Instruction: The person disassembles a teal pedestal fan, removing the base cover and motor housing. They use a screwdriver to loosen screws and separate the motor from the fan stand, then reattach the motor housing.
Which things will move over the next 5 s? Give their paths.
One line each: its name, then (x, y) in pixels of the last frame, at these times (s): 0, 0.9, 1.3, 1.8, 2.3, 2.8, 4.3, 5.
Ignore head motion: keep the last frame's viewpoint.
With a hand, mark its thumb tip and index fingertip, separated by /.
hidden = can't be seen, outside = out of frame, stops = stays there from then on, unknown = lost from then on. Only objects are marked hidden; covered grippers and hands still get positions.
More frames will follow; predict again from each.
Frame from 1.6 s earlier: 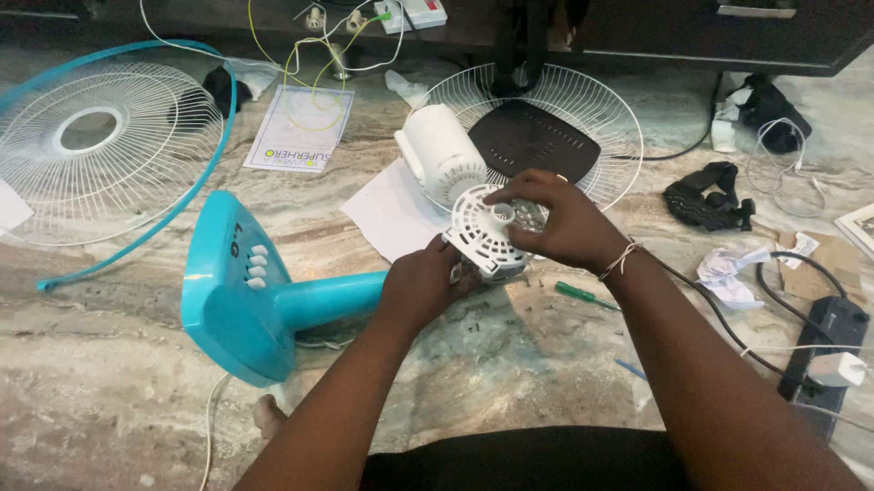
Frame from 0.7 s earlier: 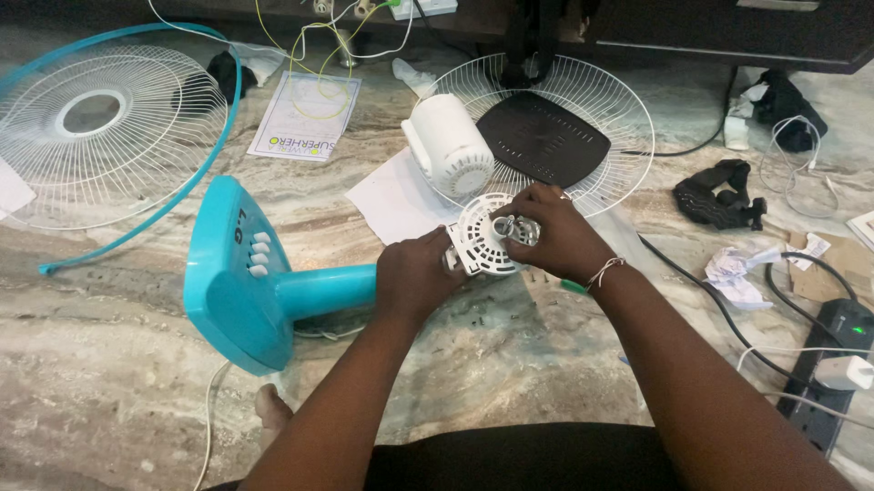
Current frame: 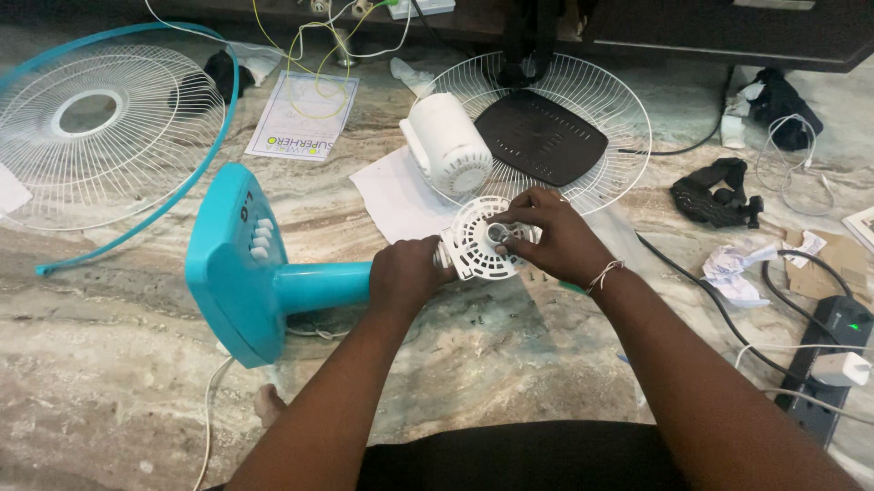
left hand: (461, 272)/(439, 248) (447, 270)/(425, 251) (453, 265)/(437, 238) (445, 254)/(439, 237) (447, 249)/(428, 246) (425, 247)/(422, 242) (432, 266)/(422, 251) (452, 292)/(438, 233)
right hand: (502, 250)/(497, 224) (510, 225)/(512, 204) (504, 230)/(506, 205) (494, 237)/(507, 206) (478, 262)/(497, 193) (478, 260)/(494, 197) (480, 274)/(492, 209) (477, 271)/(503, 206)

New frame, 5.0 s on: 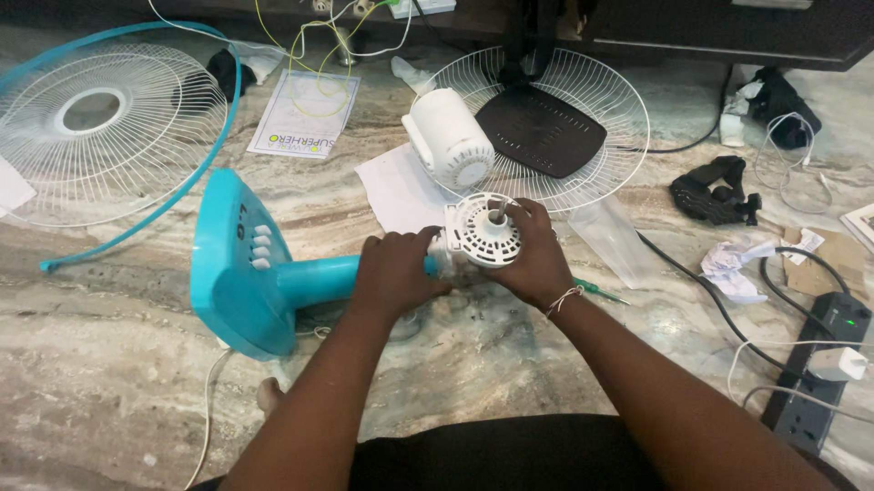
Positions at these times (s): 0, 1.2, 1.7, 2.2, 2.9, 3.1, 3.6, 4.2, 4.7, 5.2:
left hand: (451, 290)/(437, 232) (432, 272)/(413, 262) (434, 275)/(413, 262) (437, 268)/(416, 253) (434, 266)/(419, 242) (432, 262)/(424, 241) (433, 264)/(425, 255) (468, 318)/(466, 320) (410, 228)/(414, 219) (419, 243)/(425, 235)

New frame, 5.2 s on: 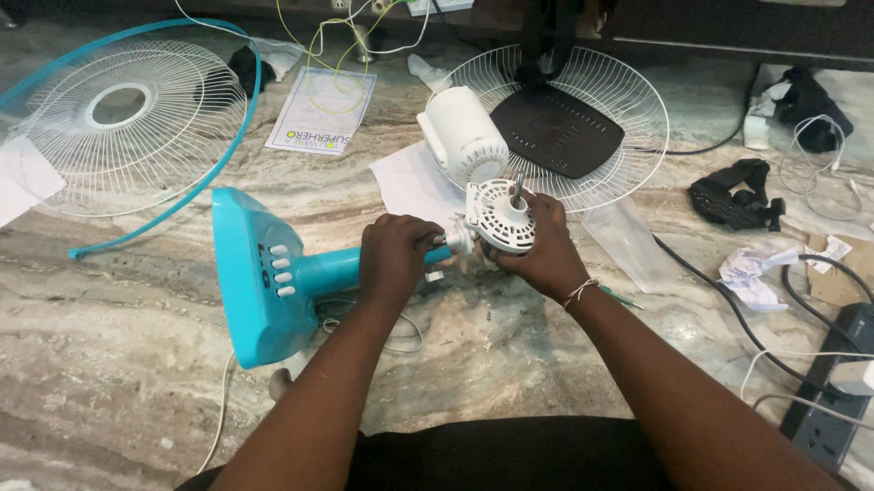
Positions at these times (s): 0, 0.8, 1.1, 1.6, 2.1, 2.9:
right hand: (491, 257)/(520, 192) (491, 258)/(520, 193) (491, 258)/(520, 193) (490, 257)/(520, 191) (490, 256)/(520, 190) (568, 238)/(572, 197)

